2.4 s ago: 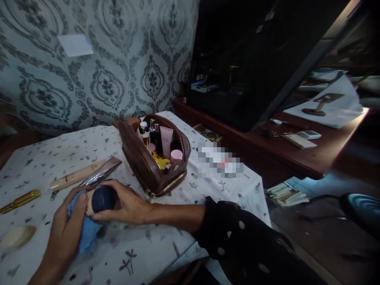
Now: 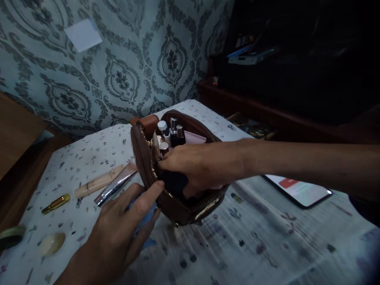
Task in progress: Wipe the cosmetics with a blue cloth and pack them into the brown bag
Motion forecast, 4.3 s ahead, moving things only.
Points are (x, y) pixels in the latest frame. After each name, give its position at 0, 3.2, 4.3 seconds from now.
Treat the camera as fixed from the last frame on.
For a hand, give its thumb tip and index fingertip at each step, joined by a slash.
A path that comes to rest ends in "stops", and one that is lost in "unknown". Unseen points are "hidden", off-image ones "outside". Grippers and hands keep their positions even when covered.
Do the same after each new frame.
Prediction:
blue cloth: (144, 218) (128, 165) (124, 152)
brown cosmetics bag: (178, 176) (185, 177) (187, 175)
left hand: (151, 210)/(168, 179) (146, 140)/(154, 145) (127, 149)/(135, 142)
right hand: (175, 193)/(166, 181) (158, 140)/(148, 128) (148, 138)/(142, 144)

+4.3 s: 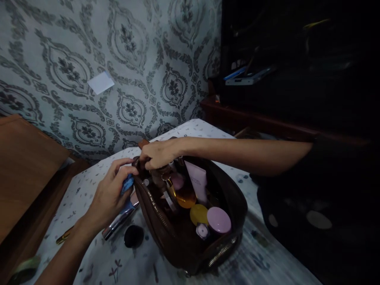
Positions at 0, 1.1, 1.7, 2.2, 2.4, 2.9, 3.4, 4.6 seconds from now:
blue cloth: (127, 184) (128, 183) (139, 199) (151, 220) (149, 234) (86, 251) (64, 251) outside
brown cosmetics bag: (189, 212) (188, 213) (190, 213) (187, 215) (181, 221) (177, 218) stops
gold cosmetic tube: (64, 236) (64, 236) (64, 236) (64, 236) (64, 236) (64, 236) (68, 233) (115, 282)
left hand: (130, 180)/(137, 173) (132, 179)/(138, 172) (139, 180)/(141, 163) (143, 187)/(146, 182) (145, 202)/(147, 188) (83, 218)/(91, 213) (72, 234)/(70, 229) (115, 282)/(117, 256)
right hand: (150, 168)/(146, 173) (146, 169)/(145, 171) (149, 165)/(148, 160) unknown

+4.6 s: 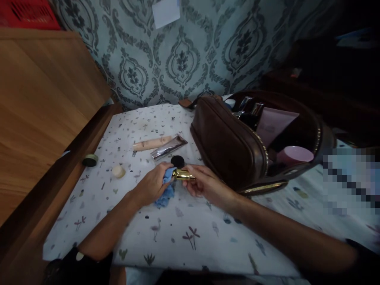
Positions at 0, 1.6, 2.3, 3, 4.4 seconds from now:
blue cloth: (166, 190) (168, 183) (177, 196) hidden (161, 197)
gold cosmetic tube: (183, 175) (174, 173) (186, 187) (186, 183) (181, 178)
left hand: (173, 179)/(175, 167) (164, 164)/(174, 163) (185, 179)/(180, 192) unknown
right hand: (185, 165)/(182, 178) (179, 178)/(179, 184) (184, 191)/(183, 180) (191, 176)/(186, 171) (188, 176)/(184, 174)

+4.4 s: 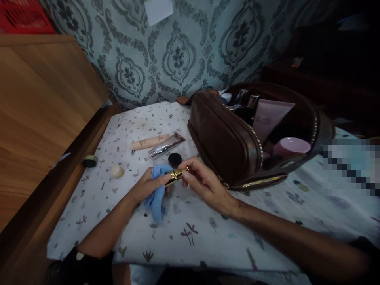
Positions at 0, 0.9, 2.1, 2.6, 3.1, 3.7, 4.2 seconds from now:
blue cloth: (157, 194) (159, 196) (297, 200) (291, 201) (293, 196) (304, 191) (306, 190)
brown cosmetics bag: (254, 139) (254, 139) (254, 139) (257, 134) (251, 133) (255, 130) (247, 134)
gold cosmetic tube: (176, 175) (180, 179) (378, 212) (330, 160) (296, 123) (259, 130) hidden
left hand: (172, 174)/(169, 185) (156, 171)/(156, 171) (280, 201)/(303, 155) (268, 197)/(293, 163) (278, 201)/(292, 164) (268, 186)/(312, 154) (270, 186)/(318, 153)
right hand: (182, 172)/(179, 171) (193, 178)/(196, 177) unknown

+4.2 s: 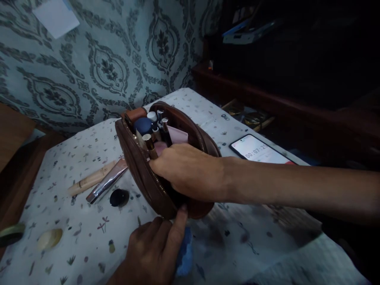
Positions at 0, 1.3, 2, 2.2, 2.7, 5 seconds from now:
blue cloth: (184, 253) (186, 256) (187, 254) (188, 254) (190, 254) (135, 224)
left hand: (174, 236)/(186, 208) (172, 236)/(184, 208) (169, 234)/(186, 210) (168, 233)/(186, 210) (166, 233)/(187, 214) (131, 214)/(127, 194)

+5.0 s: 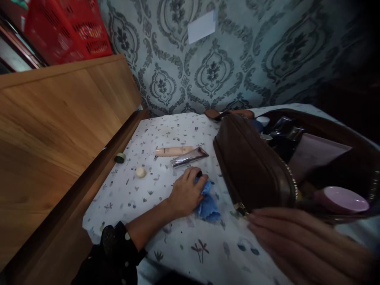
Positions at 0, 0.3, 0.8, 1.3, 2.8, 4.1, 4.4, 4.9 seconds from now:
blue cloth: (207, 203) (205, 201) (188, 187) (195, 200) (193, 192) (180, 180) (147, 177) (191, 201)
small round black jar: (198, 175) (198, 172) (196, 183) (201, 185) (196, 184) (201, 188) (201, 184) (202, 182)
left hand: (204, 194)/(207, 176) (198, 187)/(204, 171) (186, 166)/(186, 161) (204, 189)/(196, 179) (199, 180)/(193, 185) (173, 170)/(180, 164) (147, 167)/(142, 170) (200, 190)/(195, 190)
right hand: (260, 243)/(232, 229) (209, 200)/(199, 181) (201, 195)/(199, 173) (204, 196)/(199, 174) (207, 205)/(197, 183) (205, 196)/(199, 177) (206, 193)/(201, 175) (199, 202)/(194, 189)

